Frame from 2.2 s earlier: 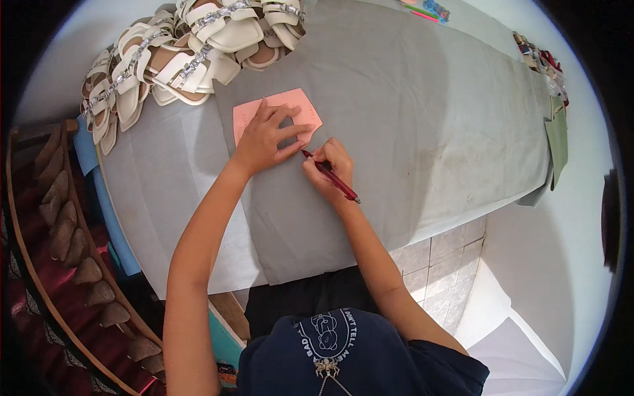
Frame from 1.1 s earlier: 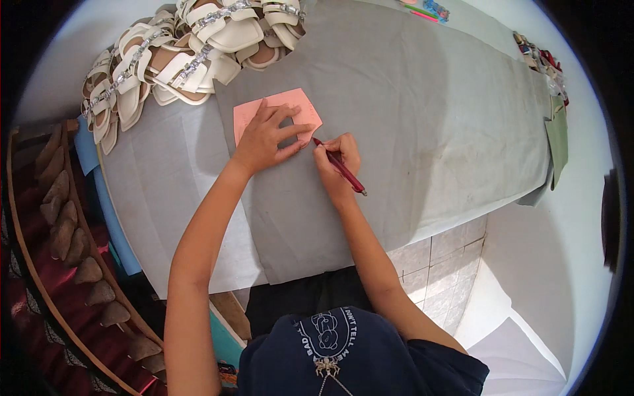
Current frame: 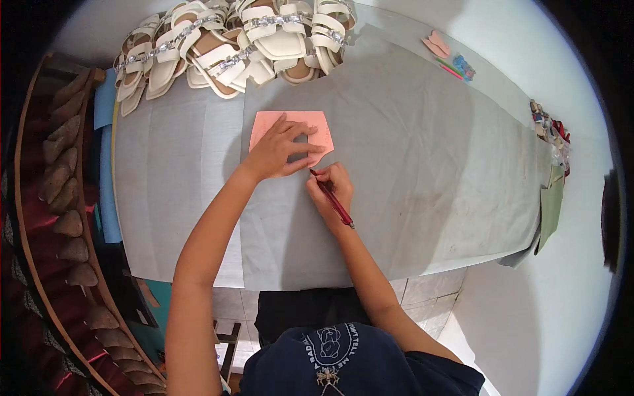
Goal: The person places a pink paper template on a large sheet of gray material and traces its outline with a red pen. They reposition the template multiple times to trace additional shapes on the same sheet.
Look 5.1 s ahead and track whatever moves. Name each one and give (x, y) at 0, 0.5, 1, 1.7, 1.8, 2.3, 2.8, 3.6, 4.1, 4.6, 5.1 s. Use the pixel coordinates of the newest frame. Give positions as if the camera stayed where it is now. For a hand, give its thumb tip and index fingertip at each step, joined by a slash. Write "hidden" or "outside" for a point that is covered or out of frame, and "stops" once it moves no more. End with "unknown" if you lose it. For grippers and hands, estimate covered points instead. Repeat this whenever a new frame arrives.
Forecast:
red pen: (332, 198) (336, 197) (375, 165) (321, 130) (320, 132) (314, 132) (313, 132) (310, 122) (308, 114) (309, 108) (307, 115)
left hand: (307, 162)/(321, 151) (308, 161)/(321, 151) (324, 175)/(320, 154) (356, 180)/(330, 159) (357, 182)/(331, 161) (357, 183)/(332, 161) (355, 183)/(331, 159) (349, 181)/(328, 154) (346, 181)/(326, 153) (349, 179)/(326, 150) (348, 176)/(326, 147)
right hand: (313, 177)/(324, 180) (315, 175)/(325, 178) (350, 145)/(357, 144) (295, 147)/(319, 149) (295, 150)/(319, 149) (295, 153)/(316, 150) (298, 151)/(314, 149) (300, 142)/(313, 136) (297, 133)/(311, 128) (297, 127)/(310, 122) (296, 130)/(306, 125)

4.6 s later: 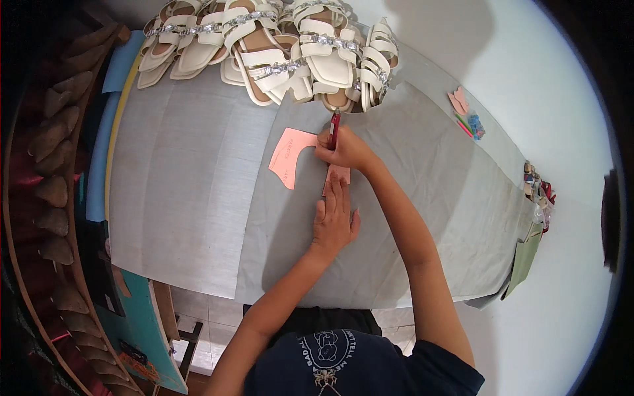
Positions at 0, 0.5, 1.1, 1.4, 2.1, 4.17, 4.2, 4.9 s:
red pen: (334, 136) (330, 141) (318, 164) (329, 148) (320, 126) (352, 147) (352, 147) (340, 131)
right hand: (318, 152)/(331, 149) (316, 154)/(326, 151) (309, 179)/(319, 172) (314, 163)/(327, 160) (312, 145)/(325, 140) (326, 150)/(344, 156) (325, 150)/(344, 156) (320, 139)/(337, 141)

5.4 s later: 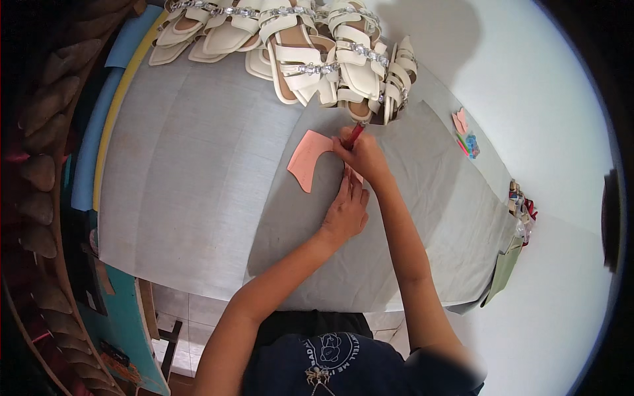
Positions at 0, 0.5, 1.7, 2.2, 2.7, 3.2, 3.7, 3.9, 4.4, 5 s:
red pen: (354, 136) (345, 130) (397, 161) (381, 169) (374, 174) (372, 173) (365, 165) stops
left hand: (360, 207)/(355, 183) (365, 197)/(359, 173) (354, 191)/(358, 170) (309, 163)/(323, 147) (310, 159)/(321, 148) (312, 159)/(320, 147) stops
right hand: (333, 142)/(350, 145) (328, 138)/(343, 139) (386, 138)/(376, 146) (358, 146)/(357, 154) (354, 150)/(353, 164) (352, 149)/(352, 162) (341, 142)/(346, 156) (342, 142)/(346, 156) (336, 141)/(341, 155) (342, 141)/(343, 155)

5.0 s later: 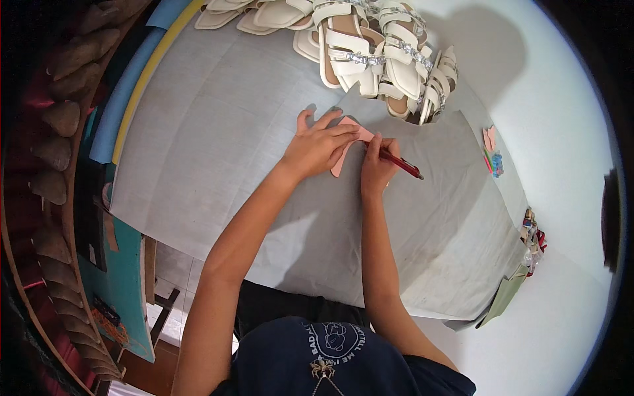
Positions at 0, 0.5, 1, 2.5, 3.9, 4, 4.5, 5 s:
red pen: (394, 159) (389, 159) (384, 162) (379, 180) (377, 180) (378, 180) (380, 165) (388, 147)
left hand: (347, 145)/(357, 136) (347, 144)/(358, 134) (346, 148)/(355, 134) (338, 151)/(357, 135) (329, 171)/(356, 135) stops
right hand: (376, 134)/(374, 147) (368, 134)/(371, 148) (360, 138)/(364, 151) (351, 157)/(357, 169) (348, 164)/(355, 176) (347, 164)/(355, 176) (350, 152)/(356, 165) (359, 134)/(366, 147)

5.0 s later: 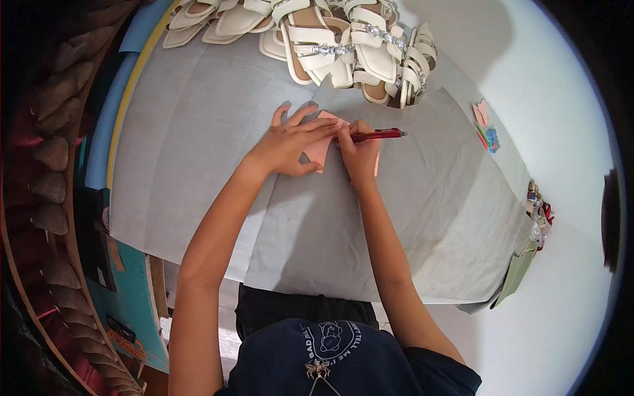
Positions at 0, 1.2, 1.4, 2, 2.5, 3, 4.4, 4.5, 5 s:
red pen: (371, 136) (387, 156) (384, 156) (391, 152) (378, 143) (339, 143) (335, 139) stops
left hand: (315, 171)/(336, 128) (314, 171)/(328, 142) (314, 168)/(326, 147) (318, 166)/(326, 145) (349, 174)/(334, 143) (361, 176)/(341, 142) stops
right hand: (340, 127)/(348, 139) (367, 132)/(363, 142) (362, 131)/(359, 142) (376, 129)/(367, 138) (351, 125)/(349, 131) (303, 132)/(319, 144) (305, 129)/(317, 137) (304, 130)/(317, 138) (303, 135)/(316, 140)

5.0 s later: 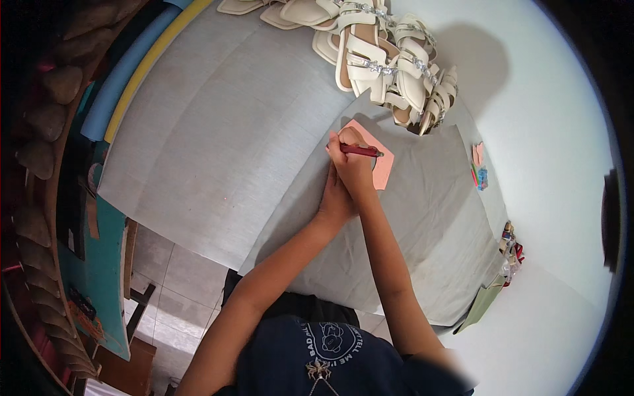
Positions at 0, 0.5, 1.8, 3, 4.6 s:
red pen: (358, 150) (358, 151) (357, 153) (352, 154) (347, 183)
left hand: (370, 190)/(360, 155) (370, 187)/(361, 154) (371, 188)/(361, 153) (366, 190)/(358, 157) (332, 151)/(342, 140)
right hand: (331, 137)/(342, 145) (330, 138)/(341, 147) (328, 139)/(342, 148) (331, 144)/(343, 152) (325, 163)/(334, 160)

